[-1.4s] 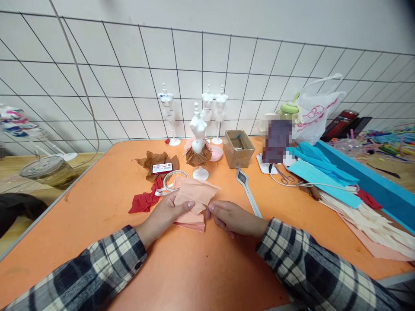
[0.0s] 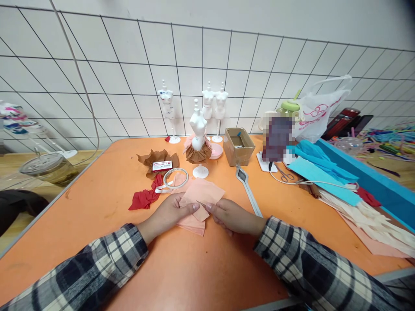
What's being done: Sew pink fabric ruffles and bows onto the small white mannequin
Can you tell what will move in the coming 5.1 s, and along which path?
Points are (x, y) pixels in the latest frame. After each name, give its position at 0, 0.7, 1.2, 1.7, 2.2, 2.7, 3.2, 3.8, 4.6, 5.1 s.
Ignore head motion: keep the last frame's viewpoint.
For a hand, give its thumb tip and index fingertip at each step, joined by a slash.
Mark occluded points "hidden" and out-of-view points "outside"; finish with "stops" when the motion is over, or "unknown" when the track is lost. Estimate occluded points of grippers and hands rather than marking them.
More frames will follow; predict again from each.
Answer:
large pink fabric piece: (199, 204) (197, 203) (198, 206) (199, 209) (198, 207) (200, 210) (201, 212) (199, 214) (199, 226) (199, 231)
left hand: (201, 206)/(204, 206) (197, 202)/(202, 202) (200, 206)/(202, 212) (201, 209)/(203, 206) (196, 207)/(203, 198) (203, 213)/(208, 208) (205, 216)/(207, 212) (201, 206)/(207, 205) (207, 216)/(209, 209) (204, 214)/(207, 200)
right hand: (204, 205)/(213, 219) (206, 204)/(216, 218) (204, 205)/(215, 219) (204, 205)/(215, 217) (205, 207)/(215, 219) (204, 210)/(202, 218) (203, 212)/(200, 217) (207, 201)/(208, 214) (205, 211)/(209, 220) (208, 212)/(211, 224)

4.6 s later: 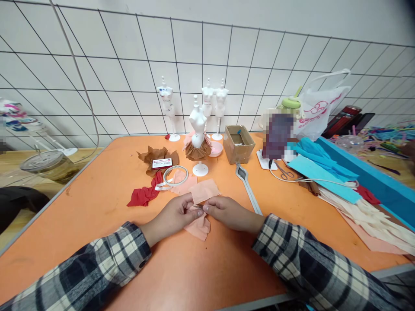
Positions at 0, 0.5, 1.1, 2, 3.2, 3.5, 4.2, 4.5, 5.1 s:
large pink fabric piece: (198, 223) (198, 227) (191, 221) (191, 221) (194, 216) (196, 214) (188, 202) (188, 207) (192, 206)
small metal thread snips: (201, 206) (203, 209) (213, 190) (188, 197) (211, 205) (218, 191) (212, 199) (207, 202) (207, 202)
small pink fabric offcut: (205, 190) (206, 191) (205, 183) (174, 195) (195, 178) stops
left hand: (206, 212)/(209, 206) (203, 211)/(206, 198) (167, 187)/(171, 184) (168, 179)/(169, 181) (181, 208)/(193, 179) (197, 211)/(203, 200) (187, 198)/(193, 196) (189, 200)/(194, 196) (192, 207)/(197, 193)
right hand: (204, 208)/(208, 217) (207, 209)/(210, 221) (214, 193)/(214, 195) (200, 195)/(185, 191) (199, 211)/(203, 211) (207, 198)/(210, 196) (212, 195)/(213, 210) (208, 200)/(211, 216) (208, 198)/(212, 213)

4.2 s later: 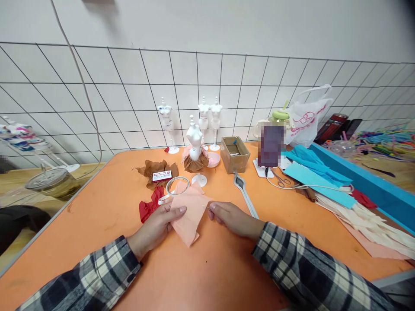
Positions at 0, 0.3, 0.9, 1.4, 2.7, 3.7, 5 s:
small metal thread snips: (211, 210) (207, 213) (207, 213) (204, 215) (202, 217) (204, 218) (205, 220)
left hand: (187, 210)/(193, 208) (189, 212)/(194, 208) (192, 219)/(197, 205) (195, 218)/(196, 207) (188, 205)/(195, 212) (188, 202)/(192, 212) (187, 203)/(187, 217)
right hand: (211, 206)/(213, 221) (208, 212)/(211, 227) (208, 209)/(212, 225) (205, 212)/(210, 227) (206, 217)/(210, 230) (204, 217)/(209, 230) (206, 218)/(206, 232)

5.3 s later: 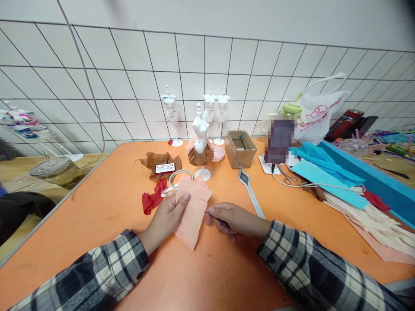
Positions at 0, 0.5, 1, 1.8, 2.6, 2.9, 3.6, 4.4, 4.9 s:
large pink fabric piece: (192, 213) (195, 218) (197, 220) (196, 211) (196, 210) (196, 211) (196, 212) (197, 214) (197, 218)
left hand: (191, 197)/(192, 212) (195, 200)/(198, 212) (194, 200)/(198, 212) (200, 211)/(200, 201) (198, 212)/(199, 203) (199, 212)/(199, 204) (199, 214)/(200, 206) (199, 215)/(200, 206) (202, 218)/(202, 206)
right hand: (209, 209)/(209, 226) (204, 214)/(214, 225) (206, 212)/(215, 225) (208, 211)/(213, 225) (211, 209)/(211, 226) (210, 211)/(211, 224) (210, 212)/(212, 225) (210, 212)/(212, 226) (206, 215)/(221, 231)

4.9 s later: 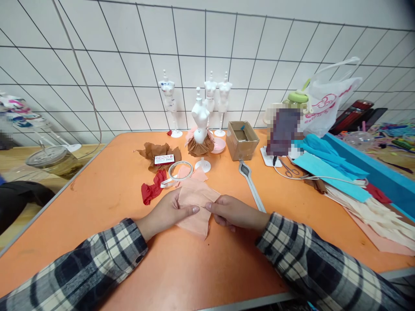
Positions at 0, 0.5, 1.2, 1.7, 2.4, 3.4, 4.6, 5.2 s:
large pink fabric piece: (196, 208) (198, 215) (197, 207) (200, 211) (202, 209) (203, 208) (205, 208) (206, 214)
left hand: (201, 209)/(202, 197) (203, 211)/(205, 194) (195, 188)/(202, 200) (196, 191)/(206, 200) (199, 197)/(209, 196) (197, 194)/(205, 196) (202, 204)/(210, 191) (204, 209)/(211, 190)
right hand: (205, 206)/(220, 222) (202, 208)/(210, 221) (204, 206)/(215, 219) (202, 205)/(208, 215) (203, 205)/(206, 212) (205, 201)/(211, 213) (206, 200)/(203, 203) (203, 202)/(205, 208)

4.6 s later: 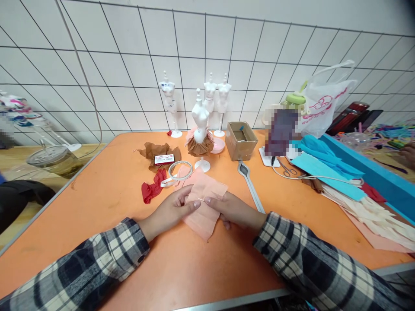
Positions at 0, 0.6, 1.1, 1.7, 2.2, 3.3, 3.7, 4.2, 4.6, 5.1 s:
large pink fabric piece: (204, 206) (206, 212) (205, 207) (205, 210) (206, 208) (200, 215) (203, 216) (206, 221) (202, 221) (200, 220)
small metal thread snips: (203, 200) (203, 203) (212, 204) (205, 202) (204, 200) (213, 205) (212, 204) (207, 205) (205, 201) (203, 201)
left hand: (202, 203)/(209, 190) (204, 207)/(210, 189) (198, 201)/(208, 189) (200, 203)/(207, 184) (199, 199)/(196, 175) (199, 196)/(200, 198) (201, 199)/(202, 197) (203, 207)/(208, 198) (201, 202)/(203, 186) (203, 205)/(203, 185)
right hand: (205, 199)/(203, 202) (203, 201)/(204, 207) (205, 197)/(203, 201) (204, 198)/(212, 212) (204, 197)/(202, 200) (207, 192)/(209, 202) stops

